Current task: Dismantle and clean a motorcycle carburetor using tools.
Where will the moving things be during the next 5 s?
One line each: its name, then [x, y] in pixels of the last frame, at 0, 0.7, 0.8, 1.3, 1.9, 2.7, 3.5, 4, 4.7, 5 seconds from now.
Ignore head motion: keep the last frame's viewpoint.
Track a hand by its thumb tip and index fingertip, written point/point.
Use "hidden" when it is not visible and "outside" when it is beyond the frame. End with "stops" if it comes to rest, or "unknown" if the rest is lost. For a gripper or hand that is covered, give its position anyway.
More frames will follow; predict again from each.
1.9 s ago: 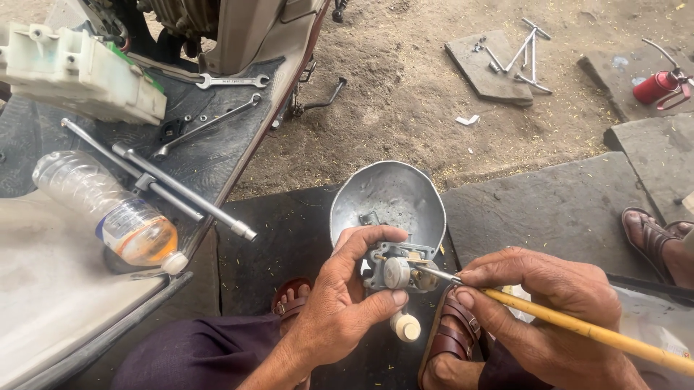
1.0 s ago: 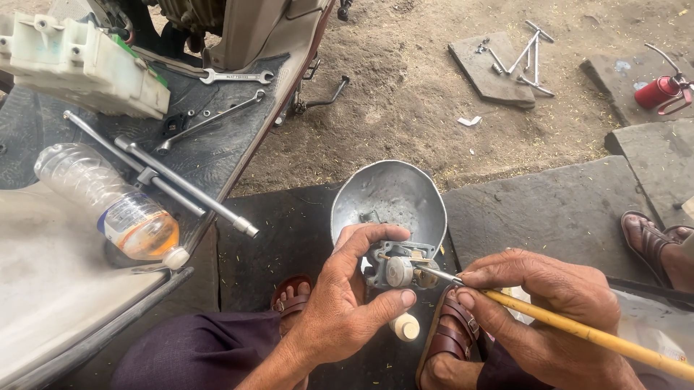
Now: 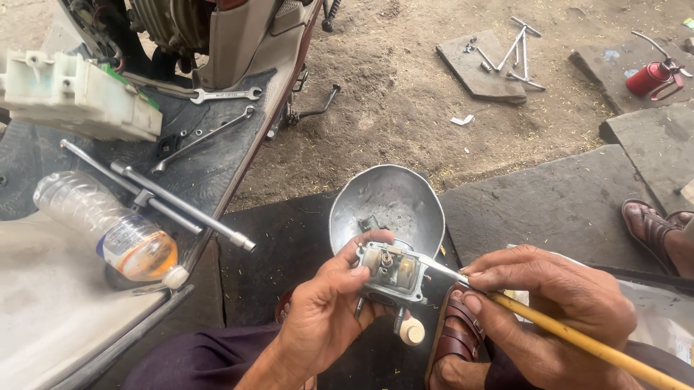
grey metal carburetor body: [390, 275] [380, 265] [378, 264] [361, 253] [365, 256] [388, 281] [384, 286] [385, 285] [401, 310] [403, 323]
long yellow-handled screwdriver: [586, 342] [552, 337] [551, 335] [550, 317] [549, 325] [591, 343] [534, 364] [515, 366] [480, 248] [460, 267]
left hand: [361, 270]/[388, 238] [353, 253]/[376, 232] [351, 250]/[377, 233] [333, 232]/[365, 230] [340, 235]/[362, 231] [358, 286]/[385, 242] [388, 318]/[390, 251] [391, 311]/[392, 248] [406, 345]/[402, 276] [400, 352]/[403, 275]
right hand: [471, 295]/[477, 278] [450, 296]/[459, 281] [448, 294]/[458, 280] [440, 287]/[438, 267] [439, 292]/[434, 271] [478, 293]/[475, 276] [453, 317]/[468, 302] [448, 316]/[458, 306] [465, 284]/[452, 283] [440, 309]/[429, 303]

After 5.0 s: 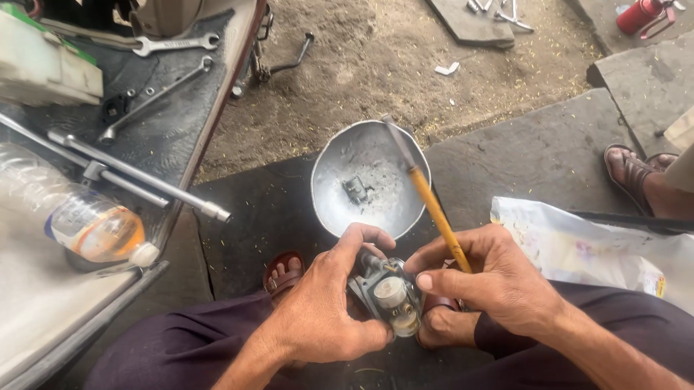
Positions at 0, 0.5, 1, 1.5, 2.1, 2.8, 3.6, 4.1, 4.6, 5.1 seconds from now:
grey metal carburetor body: [387, 295] [388, 315] [386, 311] [375, 277] [382, 285] [382, 287] [380, 355] [386, 359] [388, 359] [381, 304]
long yellow-handled screwdriver: [447, 233] [425, 272] [469, 205] [577, 206] [566, 183] [578, 199] [466, 340] [461, 349] [444, 354] [582, 173]
left hand: [384, 326]/[386, 245] [373, 352]/[378, 254] [373, 346]/[388, 264] [357, 286]/[387, 242] [351, 291]/[395, 253] [348, 298]/[391, 263] [332, 256]/[419, 312] [343, 252]/[439, 316] [357, 251]/[432, 308] [332, 223]/[407, 281]
right hand: [426, 278]/[415, 272] [423, 316]/[418, 318] [455, 243]/[439, 249] [534, 228]/[520, 203] [537, 210]/[521, 210] [544, 217]/[535, 204] [419, 334]/[417, 316] [425, 341]/[431, 335] [440, 347]/[437, 342] [523, 233]/[505, 214]

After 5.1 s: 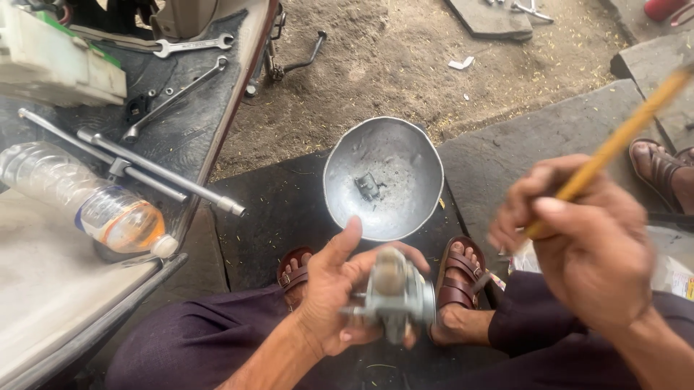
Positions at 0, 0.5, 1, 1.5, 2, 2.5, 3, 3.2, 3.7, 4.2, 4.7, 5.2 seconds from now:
grey metal carburetor body: [394, 296] [352, 275] [353, 283] [352, 281] [376, 283] [377, 242] [363, 251] [361, 252] [361, 259] [370, 264] [367, 255] [313, 232]
long yellow-handled screwdriver: [596, 163] [485, 266] [486, 280] [487, 277] [444, 285] [435, 271] [441, 275] [430, 275] [426, 268] [427, 274] [430, 281] [408, 280]
left hand: [345, 217]/[420, 274] [321, 245]/[356, 252] [327, 262]/[364, 254] [323, 261]/[363, 254] [349, 271]/[377, 245] [343, 227]/[372, 221] [337, 216]/[377, 228] [336, 214]/[381, 233] [346, 219]/[378, 232] [356, 225]/[377, 233] [351, 214]/[371, 228] [316, 201]/[319, 208]
right hand: [536, 225]/[517, 206] [487, 271]/[473, 238] [482, 277]/[456, 262] [478, 287]/[465, 263] [409, 313]/[404, 267] [375, 274]/[395, 262] [391, 263]/[398, 248] [388, 267]/[393, 252] [389, 270]/[395, 265] [391, 271]/[401, 267] [401, 262]/[407, 259] [391, 279]/[392, 254]

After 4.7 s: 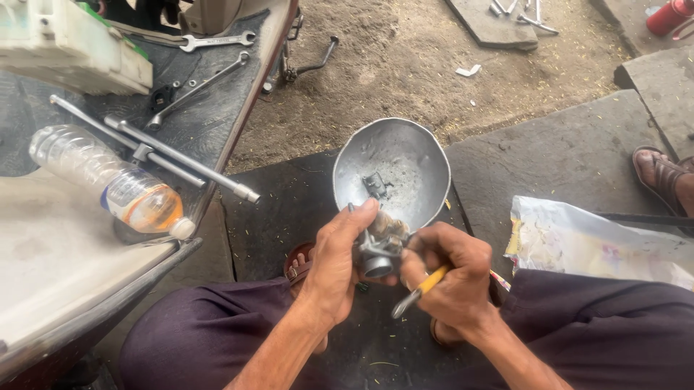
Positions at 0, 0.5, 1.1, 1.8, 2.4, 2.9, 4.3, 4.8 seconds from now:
grey metal carburetor body: [380, 246] [328, 221] [319, 222] [325, 220] [330, 224] [351, 227] [368, 225] [345, 215]
long yellow-handled screwdriver: [439, 274] [416, 274] [418, 287] [403, 290] [416, 290] [423, 247] [424, 224] [441, 261]
left hand: [368, 204]/[384, 220] [334, 191]/[334, 200] [338, 195]/[323, 199] [341, 193]/[329, 197] [343, 194]/[332, 199] [329, 184]/[369, 208] [354, 189]/[376, 203] [331, 175]/[353, 199]
right hand: [411, 255]/[417, 252] [400, 272]/[401, 249] [397, 276]/[401, 251] [395, 282]/[398, 258] [397, 273]/[397, 255] [386, 237]/[397, 223] [393, 222]/[407, 206] [414, 250]/[420, 227]

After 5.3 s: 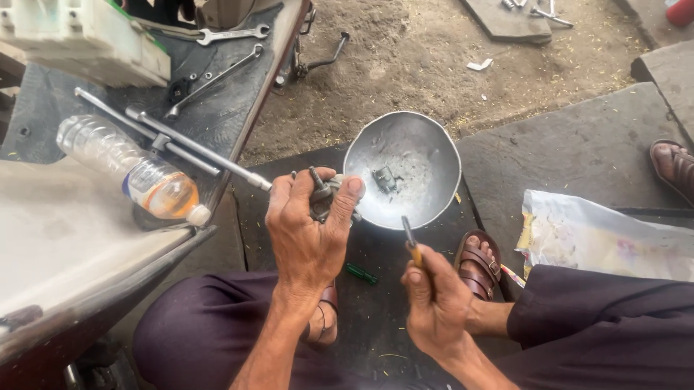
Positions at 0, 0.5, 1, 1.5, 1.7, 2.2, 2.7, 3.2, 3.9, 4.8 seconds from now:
grey metal carburetor body: [334, 199] [340, 202] [348, 203] [354, 219] [357, 219] [364, 221] [364, 216] [353, 210] [349, 210] [363, 218]
long yellow-handled screwdriver: [426, 280] [430, 287] [431, 263] [415, 255] [416, 253] [414, 253] [437, 266] [432, 270] [467, 289] [530, 195]
left hand: [360, 184]/[337, 179] [350, 181]/[335, 184] [338, 171]/[347, 181] [321, 180]/[367, 199] [323, 181]/[367, 201] [338, 182]/[372, 202] [341, 192]/[366, 191] [350, 197]/[350, 187] [361, 199]/[354, 185] [365, 197]/[366, 194]
right hand: [407, 268]/[410, 244] [409, 274]/[407, 254] [407, 254]/[404, 240] [405, 246]/[390, 227] [399, 245]/[384, 221] [400, 243]/[385, 222] [418, 247]/[411, 224] [406, 262]/[401, 230] [443, 237]/[425, 222] [434, 207]/[458, 192]

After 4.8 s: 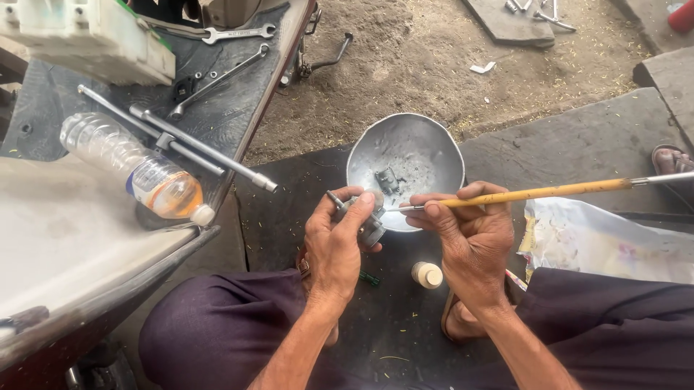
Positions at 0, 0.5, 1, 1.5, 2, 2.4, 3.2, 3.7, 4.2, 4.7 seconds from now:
grey metal carburetor body: [363, 217] [365, 219] [364, 219] [367, 222] [375, 227] [377, 225] [380, 226] [377, 224] [385, 225] [386, 227]
long yellow-handled screwdriver: [531, 194] [525, 194] [520, 213] [497, 184] [440, 217] [423, 206] [424, 195] [414, 206] [435, 198] [436, 200]
left hand: [366, 196]/[366, 193] [371, 198]/[369, 196] [375, 199]/[367, 198] [342, 186]/[377, 203] [352, 190]/[389, 215] [357, 191]/[389, 214] [362, 191]/[388, 212] [356, 190]/[384, 215] [366, 193]/[392, 201] [367, 195]/[393, 203]
right hand: [435, 206]/[459, 191] [432, 207]/[454, 192] [421, 214]/[448, 201] [442, 222]/[449, 210] [401, 228]/[414, 209] [399, 226]/[418, 215] [409, 222]/[423, 216] [399, 227]/[418, 221] [411, 225]/[430, 221] [414, 223]/[430, 222]

